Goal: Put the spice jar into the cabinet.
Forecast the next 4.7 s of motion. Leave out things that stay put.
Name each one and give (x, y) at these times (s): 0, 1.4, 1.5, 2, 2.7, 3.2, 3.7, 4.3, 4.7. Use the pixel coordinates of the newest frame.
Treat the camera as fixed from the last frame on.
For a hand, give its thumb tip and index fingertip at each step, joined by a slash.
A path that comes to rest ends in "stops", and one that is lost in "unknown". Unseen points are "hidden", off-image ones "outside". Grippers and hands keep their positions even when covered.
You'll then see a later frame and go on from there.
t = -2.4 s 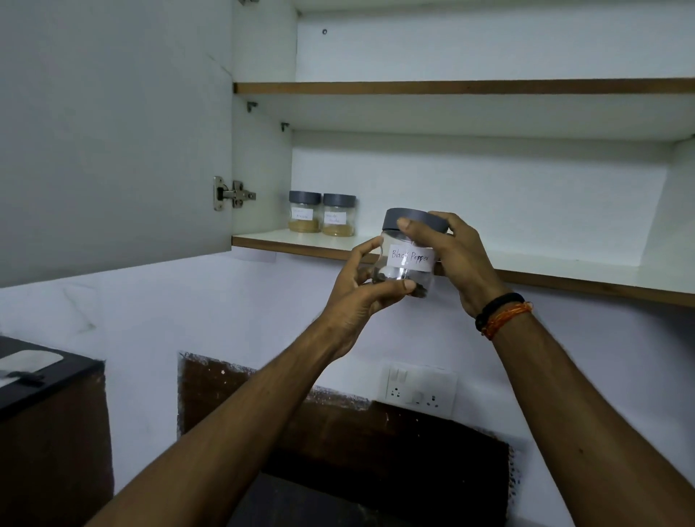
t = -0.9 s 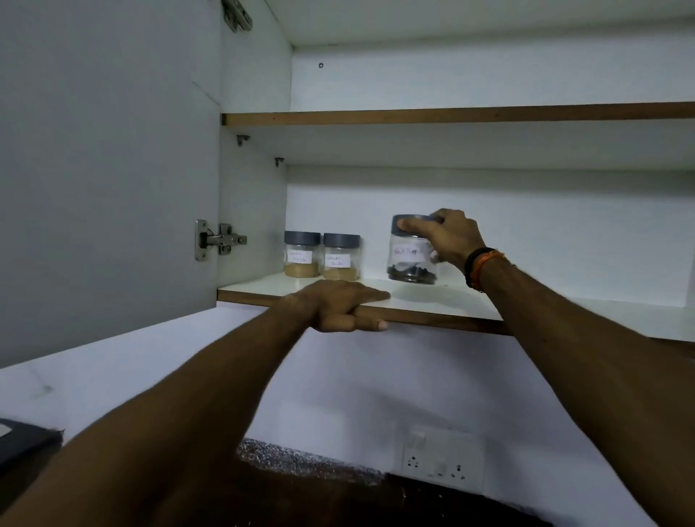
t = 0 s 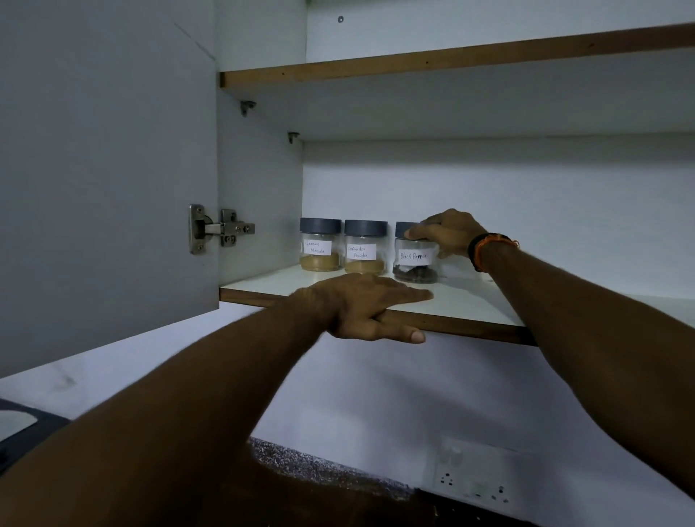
left hand: (417, 330)/(426, 289) (415, 331)/(422, 289) (415, 330)/(424, 289) (419, 330)/(424, 292) (425, 333)/(417, 298) (456, 514)/(462, 392) outside outside outside
right hand: (406, 232)/(417, 240) (410, 233)/(424, 221) (412, 232)/(426, 217) (433, 236)/(439, 215) (610, 224)/(568, 237) (569, 445)/(563, 371) outside outside outside

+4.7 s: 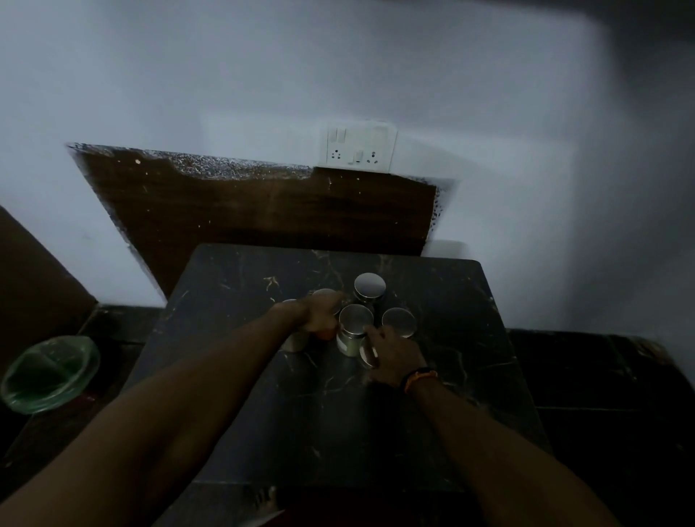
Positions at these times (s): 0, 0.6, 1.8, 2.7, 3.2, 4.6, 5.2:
cloves jar with silver lid: (372, 356) (362, 314) (350, 225) (354, 130) outside outside outside
left hand: (342, 327)/(349, 306) (336, 304)/(345, 310) (346, 251)/(338, 237) (338, 168)/(342, 151) outside outside outside
right hand: (364, 379)/(368, 330) (371, 327)/(363, 295) (360, 208)/(362, 190) (359, 106)/(362, 88) outside outside outside

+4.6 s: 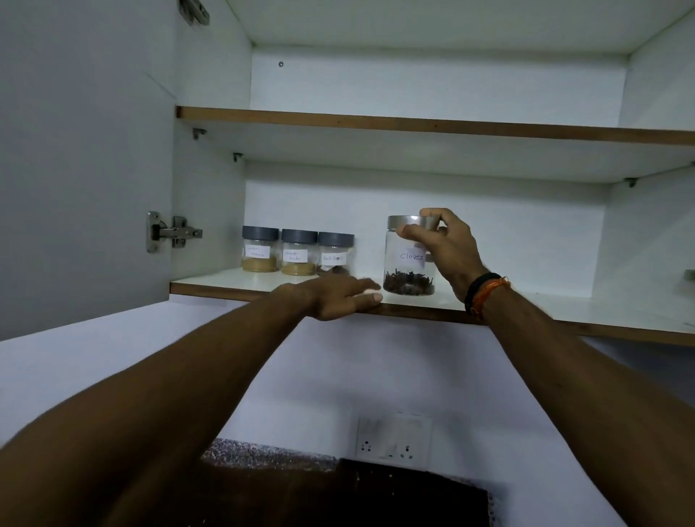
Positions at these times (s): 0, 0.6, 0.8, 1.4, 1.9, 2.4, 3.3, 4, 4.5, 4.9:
cloves jar with silver lid: (410, 255) (387, 260) (382, 260) (373, 257) stops
left hand: (378, 296)/(375, 291) (378, 307)/(379, 289) (377, 308)/(378, 289) (376, 307)/(379, 288) (376, 307)/(378, 288) (378, 309)/(380, 288) (387, 354)/(384, 309) outside outside outside
right hand: (401, 227)/(418, 218) (381, 242)/(392, 239) (377, 244)/(387, 236) (372, 242)/(378, 235) (368, 242)/(377, 236) (392, 237)/(399, 234) (437, 399)/(429, 382) outside outside outside

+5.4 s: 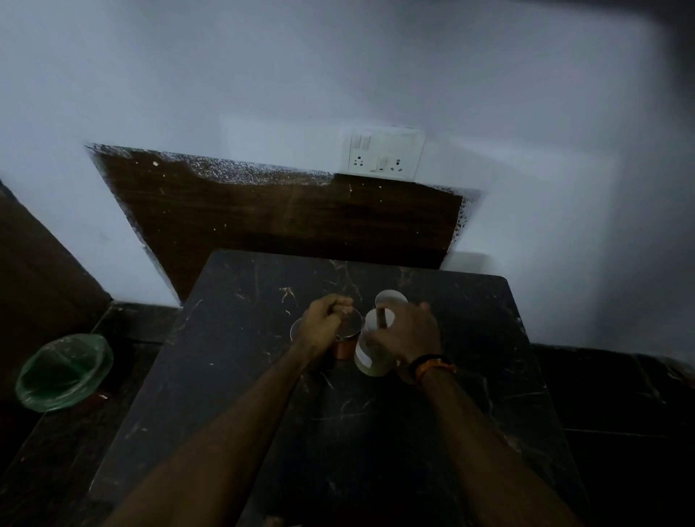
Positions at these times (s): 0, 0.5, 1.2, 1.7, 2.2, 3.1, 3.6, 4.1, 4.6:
fennel jar with silver lid: (377, 342) (365, 274) (371, 187) (403, 18) outside outside outside outside outside
left hand: (341, 313)/(351, 303) (340, 271)/(364, 271) (351, 193)/(367, 187) (380, 16)/(395, 21) outside outside outside outside outside
right hand: (364, 335)/(380, 307) (376, 254)/(367, 223) (394, 137)/(378, 135) outside outside outside outside outside outside

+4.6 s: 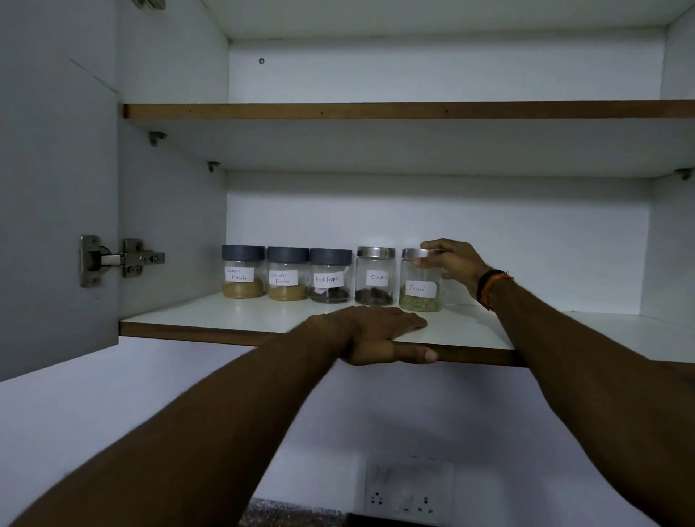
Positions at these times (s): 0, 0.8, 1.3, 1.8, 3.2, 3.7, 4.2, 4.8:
left hand: (430, 350)/(424, 317) (430, 350)/(423, 318) (430, 350)/(421, 320) (433, 353)/(428, 325) outside outside outside outside
right hand: (415, 262)/(419, 247) (415, 261)/(423, 249) (428, 251)/(439, 244) (465, 287)/(462, 285) outside outside outside outside

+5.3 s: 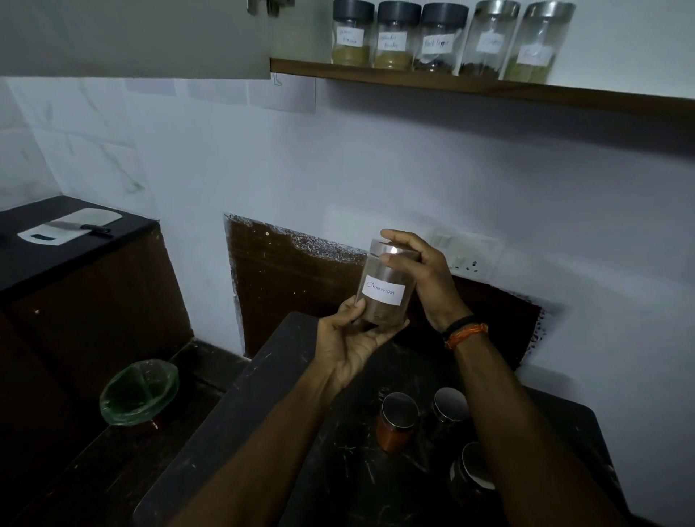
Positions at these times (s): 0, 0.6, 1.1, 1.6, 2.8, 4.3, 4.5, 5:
cinnamon jar with silver lid: (386, 284) (443, 235) (526, 145) (611, 47) (635, 34) (590, 50) stops
left hand: (379, 307)/(381, 291) (436, 263)/(424, 246) (501, 183)/(497, 172) (568, 101)/(569, 94) (571, 114)/(574, 78) (573, 113)/(582, 80) (570, 113)/(579, 80) (570, 115)/(575, 80)
right hand: (386, 259)/(381, 237) (440, 190)/(450, 164) (528, 82)/(546, 60) outside outside (580, 17)/(606, 13) (578, 18)/(603, 14) (583, 16)/(608, 7)

